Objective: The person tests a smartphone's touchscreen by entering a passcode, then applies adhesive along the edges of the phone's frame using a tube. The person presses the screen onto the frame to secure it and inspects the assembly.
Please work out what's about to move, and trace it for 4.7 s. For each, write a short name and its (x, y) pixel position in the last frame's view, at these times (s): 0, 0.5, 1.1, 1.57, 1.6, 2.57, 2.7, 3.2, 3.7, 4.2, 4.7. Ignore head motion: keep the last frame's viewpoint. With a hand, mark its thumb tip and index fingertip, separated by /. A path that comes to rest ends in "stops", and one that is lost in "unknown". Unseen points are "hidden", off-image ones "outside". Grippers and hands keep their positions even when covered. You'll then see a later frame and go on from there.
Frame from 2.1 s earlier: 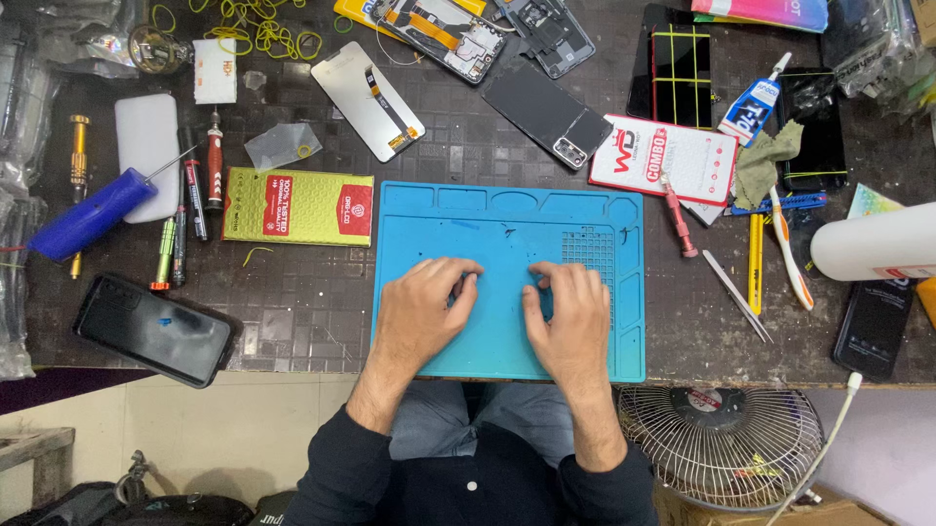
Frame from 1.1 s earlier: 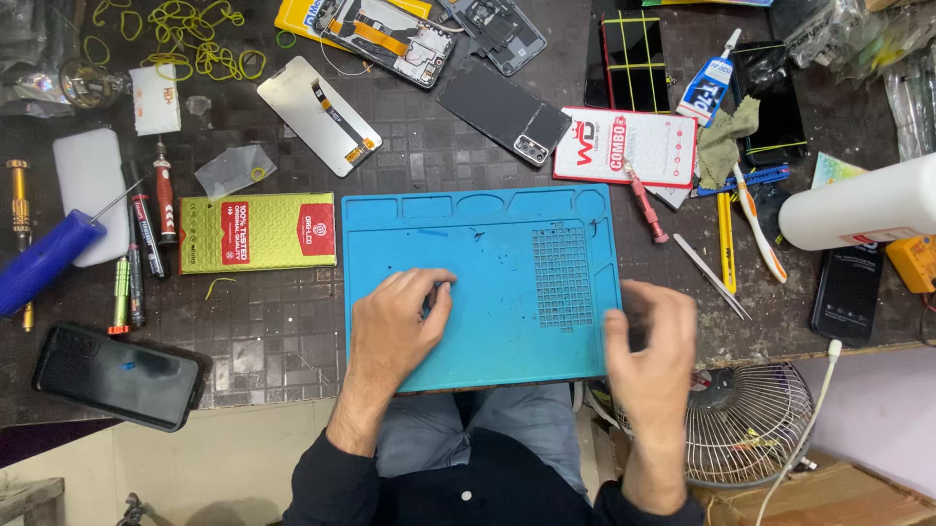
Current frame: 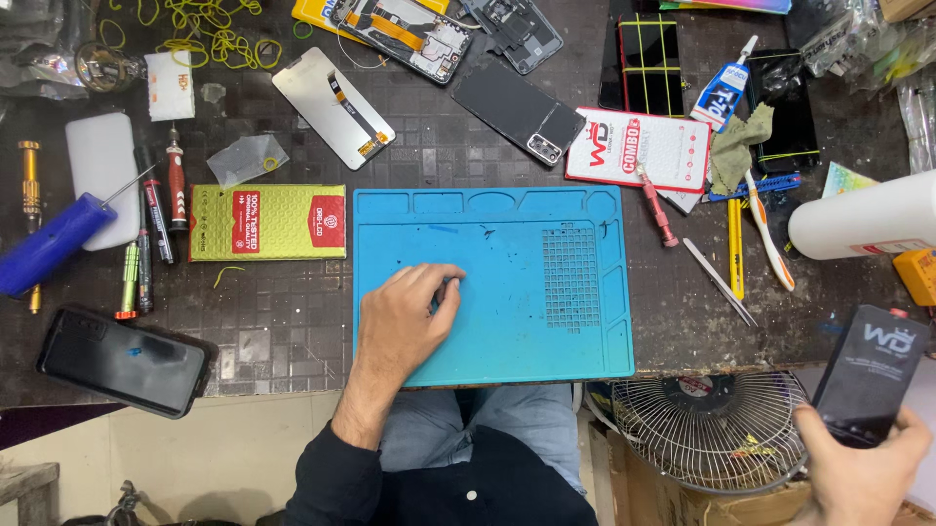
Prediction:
black smartphone with WD-logo screen film: (869, 376) (606, 326) (496, 312) (483, 310) (480, 308) (463, 301) (464, 302) (464, 291) stops
left hand: (455, 283)/(458, 275) (453, 285)/(453, 268) (422, 277)/(494, 263) (434, 268)/(507, 261) (430, 267)/(509, 259) (419, 253)/(497, 246) stops
right hand: (800, 406)/(873, 409) (581, 381)/(646, 322) (484, 367)/(543, 283) (465, 374)/(530, 286) (461, 377)/(527, 287) (744, 318)/(690, 321) (664, 310)/(670, 296) (534, 361)/(511, 309) (512, 363)/(504, 332) (497, 376)/(485, 351) (495, 376)/(482, 350)

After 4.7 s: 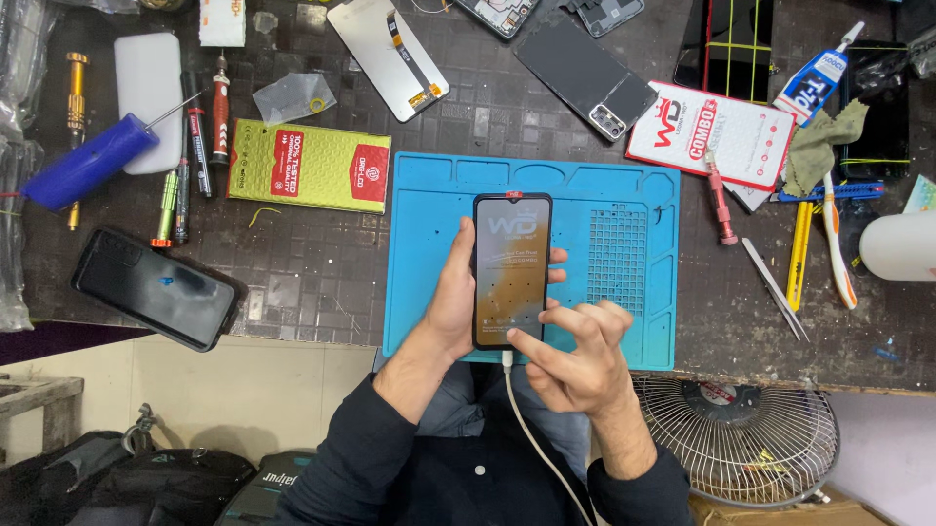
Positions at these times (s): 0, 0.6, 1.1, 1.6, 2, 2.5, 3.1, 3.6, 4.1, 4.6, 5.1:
right hand: (522, 364)/(512, 334) (532, 364)/(523, 335) (530, 361)/(524, 337) (521, 364)/(511, 335) (527, 370)/(514, 338) (495, 355)/(497, 293) (529, 351)/(534, 292) (520, 359)/(520, 300) (502, 364)/(498, 306) (526, 367)/(510, 313) (516, 365)/(506, 307)

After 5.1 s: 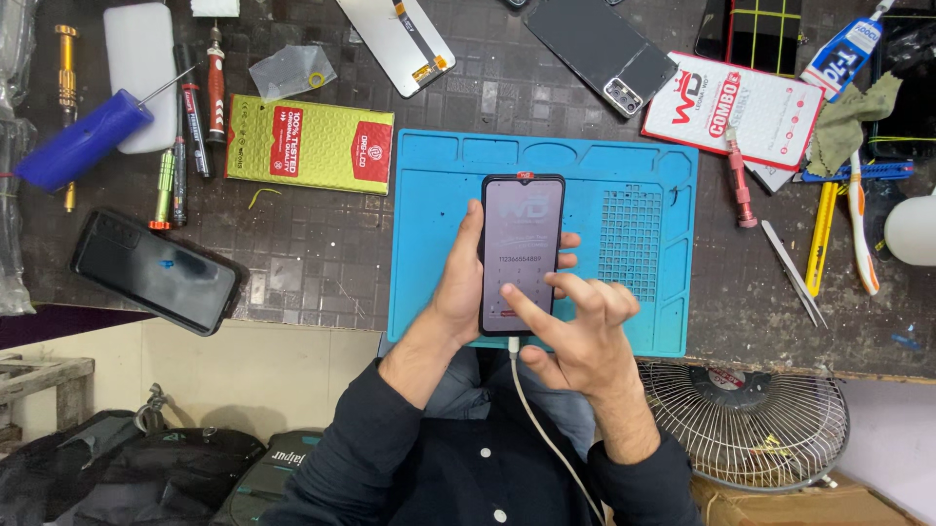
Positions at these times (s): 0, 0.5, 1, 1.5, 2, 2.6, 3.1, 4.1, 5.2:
right hand: (521, 352)/(512, 292) (513, 353)/(506, 283) (526, 364)/(516, 300) (551, 357)/(538, 299) (514, 364)/(502, 299) (513, 356)/(505, 283) (527, 375)/(512, 300) (512, 366)/(504, 288) (551, 395)/(522, 329)

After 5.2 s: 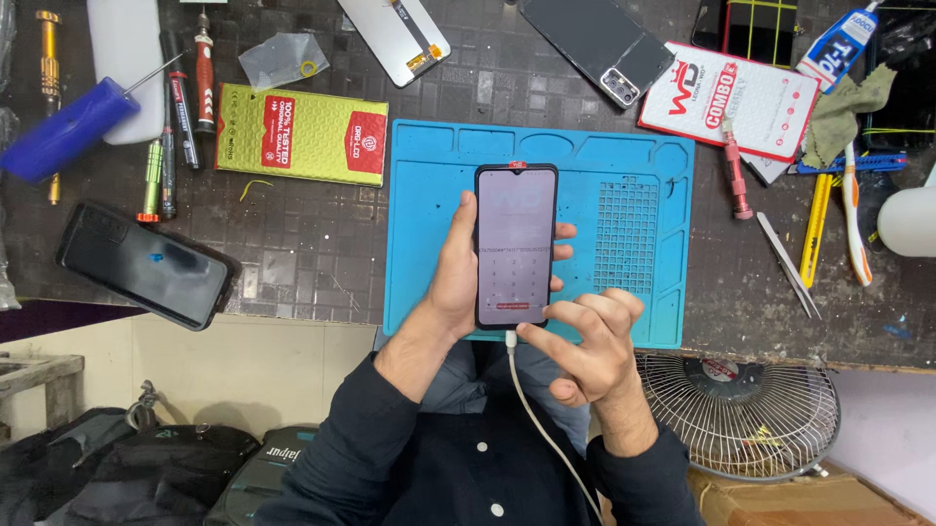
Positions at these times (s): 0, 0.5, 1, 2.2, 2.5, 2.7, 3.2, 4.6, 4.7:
right hand: (549, 390)/(520, 324) (556, 340)/(549, 247) (572, 295)/(551, 203) (550, 348)/(531, 271) (568, 340)/(550, 273) (566, 338)/(549, 274) (507, 363)/(493, 284) (574, 384)/(519, 315) (569, 368)/(522, 303)

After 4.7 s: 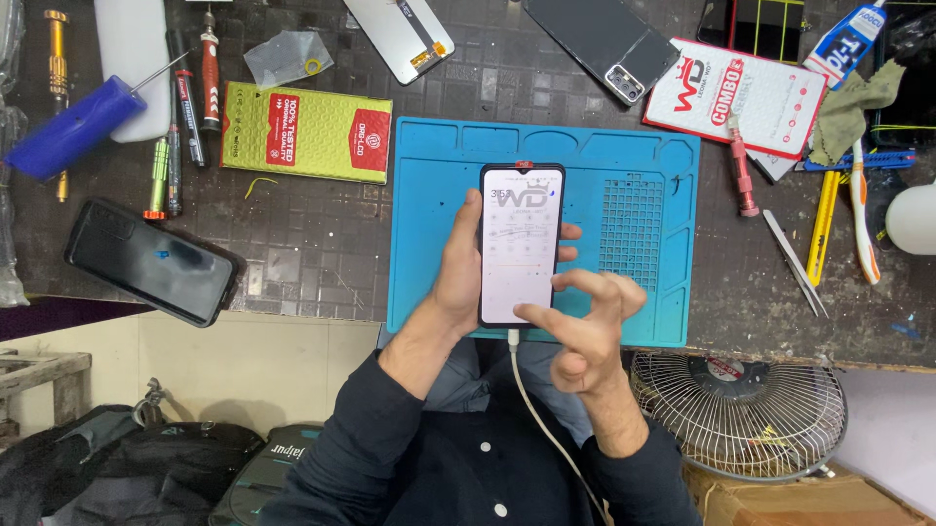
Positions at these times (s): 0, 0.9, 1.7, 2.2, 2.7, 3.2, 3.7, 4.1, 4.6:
right hand: (569, 368)/(523, 302) (581, 335)/(539, 279) (553, 361)/(518, 311) (580, 359)/(531, 312) (559, 362)/(526, 311) (536, 355)/(525, 278) (544, 329)/(531, 265) (570, 331)/(548, 271) (543, 340)/(529, 276)

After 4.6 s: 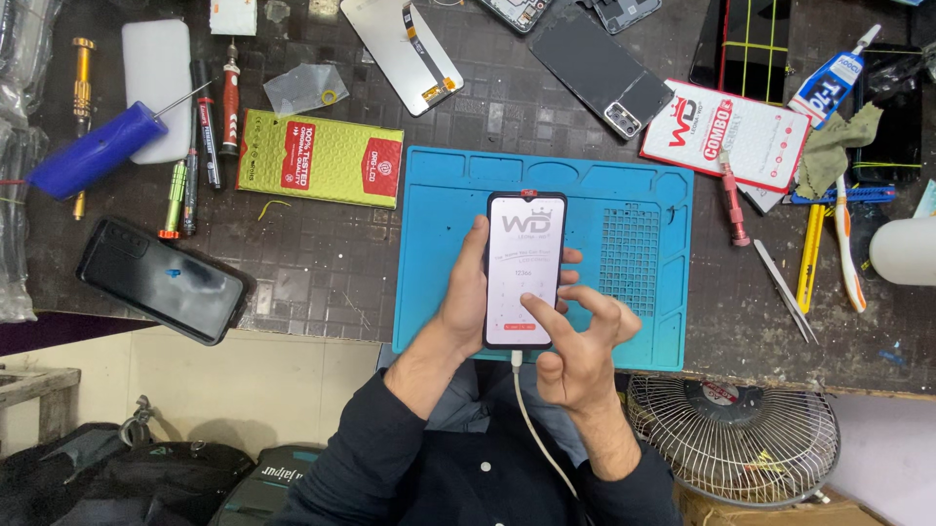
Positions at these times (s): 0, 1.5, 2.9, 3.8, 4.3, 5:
left hand: (477, 218)/(558, 222) (471, 219)/(553, 222) (471, 218)/(554, 221) (475, 216)/(557, 226) (470, 217)/(553, 231) (454, 215)/(551, 236)
right hand: (542, 360)/(528, 298) (574, 357)/(541, 306) (524, 373)/(505, 302) (533, 369)/(516, 307) (551, 374)/(533, 316) (577, 381)/(544, 321)

